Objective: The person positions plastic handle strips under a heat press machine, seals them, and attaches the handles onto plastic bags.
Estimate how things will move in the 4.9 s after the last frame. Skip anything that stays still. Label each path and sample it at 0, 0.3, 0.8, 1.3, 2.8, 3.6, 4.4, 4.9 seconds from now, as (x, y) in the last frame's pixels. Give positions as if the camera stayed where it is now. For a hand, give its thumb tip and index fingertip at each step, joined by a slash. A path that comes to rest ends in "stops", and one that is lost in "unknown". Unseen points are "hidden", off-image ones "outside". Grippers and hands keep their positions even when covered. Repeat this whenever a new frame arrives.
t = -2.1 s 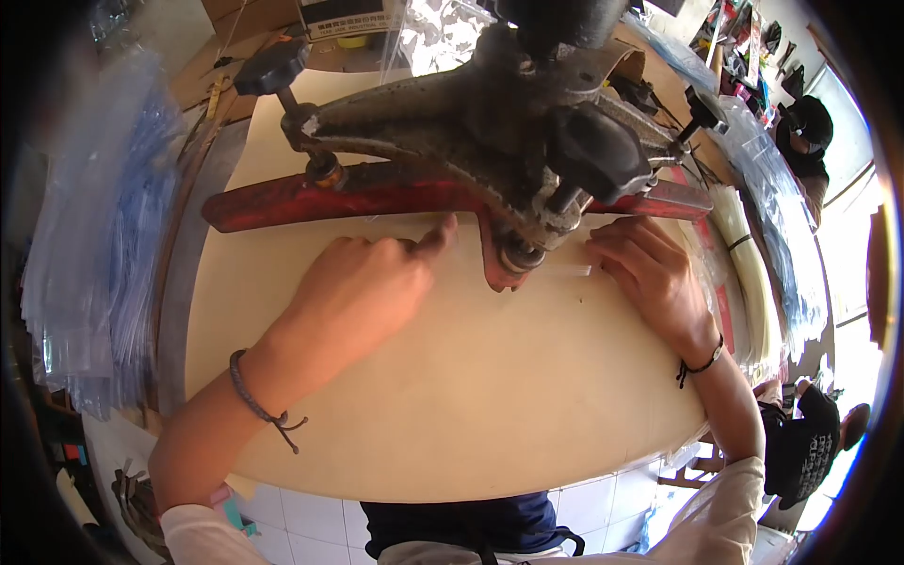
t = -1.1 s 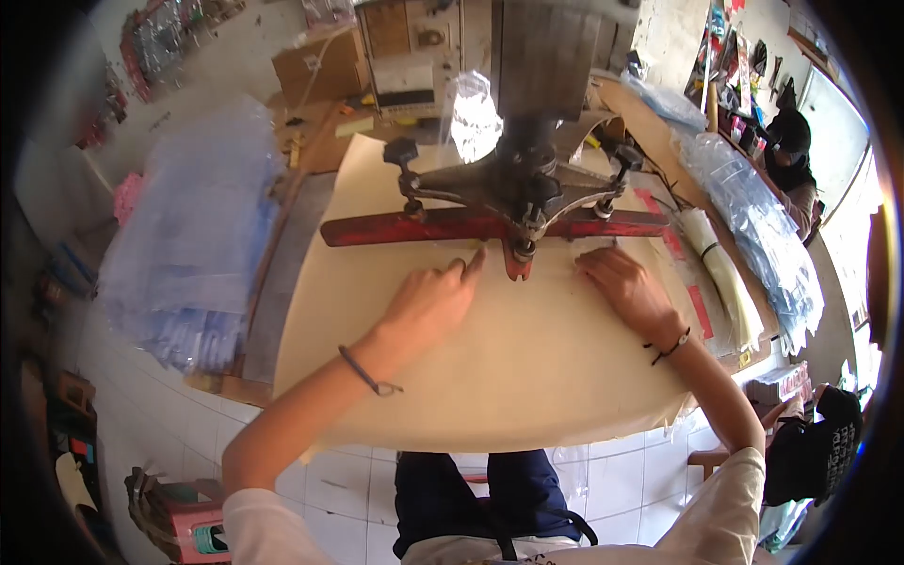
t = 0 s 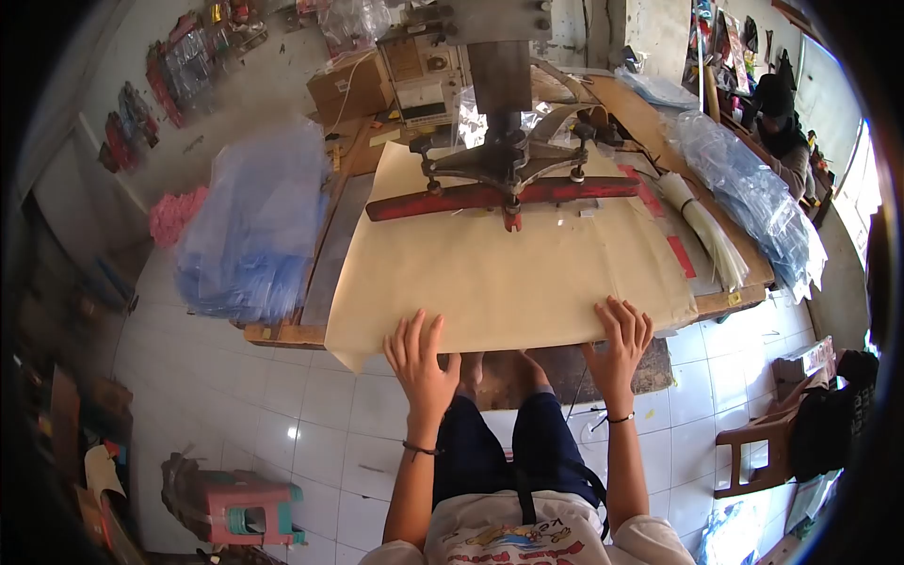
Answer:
left hand: (451, 350)/(438, 315) (601, 441)/(596, 405) (600, 392)/(611, 383) (566, 391)/(546, 364) (468, 324)/(462, 323) (452, 278)/(440, 266) stops
right hand: (593, 336)/(598, 308) (588, 343)/(583, 315) (585, 340)/(583, 315) (583, 340)/(583, 316) (586, 346)/(583, 320) (546, 292)/(545, 295) stops

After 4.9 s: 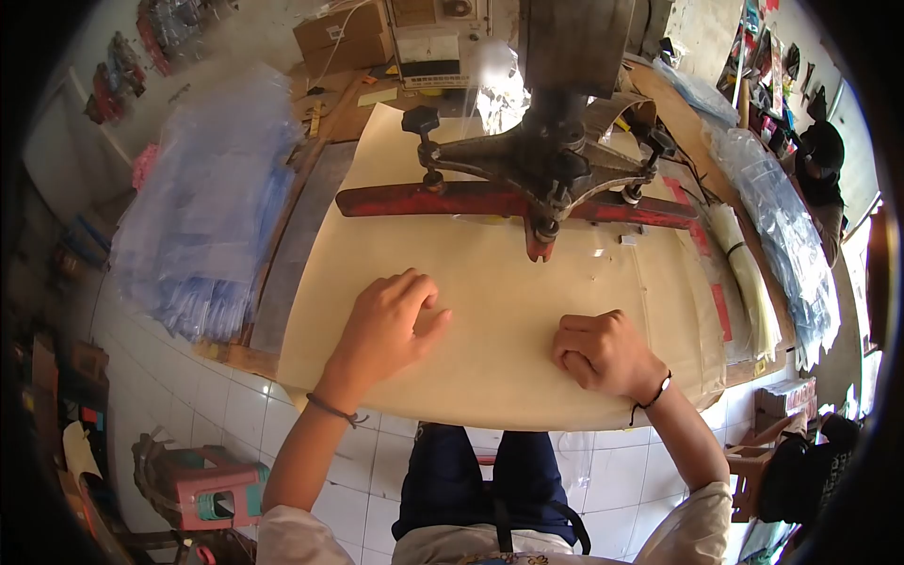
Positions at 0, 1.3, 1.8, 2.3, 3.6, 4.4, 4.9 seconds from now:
right hand: (575, 352)/(571, 359) (575, 352)/(573, 359) (574, 353)/(572, 359) (575, 352)/(571, 359) (605, 306)/(593, 315) (645, 249)/(625, 239) (615, 243)/(611, 227)

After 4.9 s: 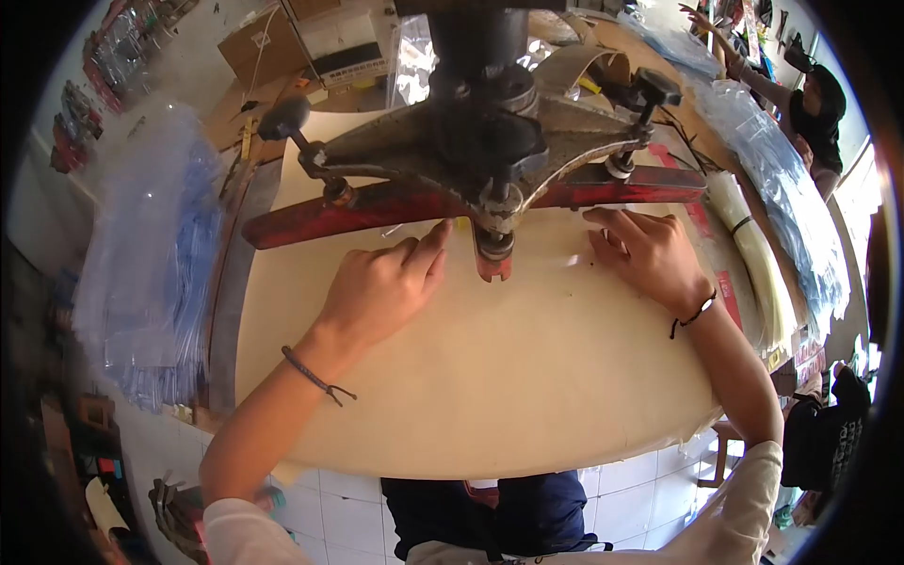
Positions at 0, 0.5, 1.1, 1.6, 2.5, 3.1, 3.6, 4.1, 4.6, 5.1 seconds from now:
clear plastic handle strip: (511, 243) (508, 250) (506, 253) (507, 248) (509, 249) (504, 249) (497, 237) (480, 245) (459, 243) (439, 245)
left hand: (429, 258)/(440, 229) (421, 253)/(442, 226) (421, 246)/(443, 223) (420, 247)/(441, 225) (418, 250)/(442, 224) (425, 247)/(427, 218) (406, 246)/(383, 217) (395, 248)/(372, 227) (387, 248)/(373, 258) (363, 245)/(344, 257)
right hand: (596, 241)/(590, 222) (589, 233)/(581, 219) (589, 233)/(577, 220) (591, 238)/(578, 223) (586, 238)/(577, 223) (592, 239)/(577, 222) (600, 239)/(587, 212) (535, 283)/(531, 259) (517, 284)/(524, 226) (508, 298)/(511, 237)

